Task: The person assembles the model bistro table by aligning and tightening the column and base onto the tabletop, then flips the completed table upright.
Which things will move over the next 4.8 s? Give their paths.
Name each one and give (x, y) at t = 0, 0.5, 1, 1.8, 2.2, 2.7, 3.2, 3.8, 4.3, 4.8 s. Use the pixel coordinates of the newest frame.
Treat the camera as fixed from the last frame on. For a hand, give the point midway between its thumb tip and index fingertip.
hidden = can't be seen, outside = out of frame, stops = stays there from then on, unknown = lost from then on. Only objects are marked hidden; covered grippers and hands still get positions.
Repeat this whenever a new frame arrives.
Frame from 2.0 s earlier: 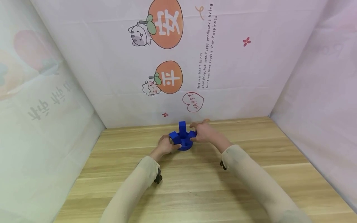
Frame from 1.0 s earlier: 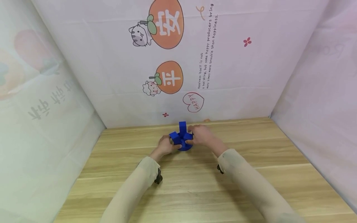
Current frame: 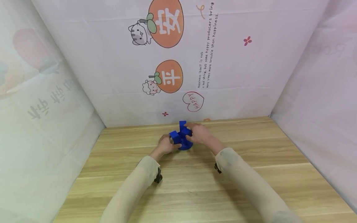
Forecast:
right hand: (189, 131) (191, 130) (195, 135) (193, 136) (193, 136) (197, 140) (197, 143) (196, 144) (194, 141) (193, 134)

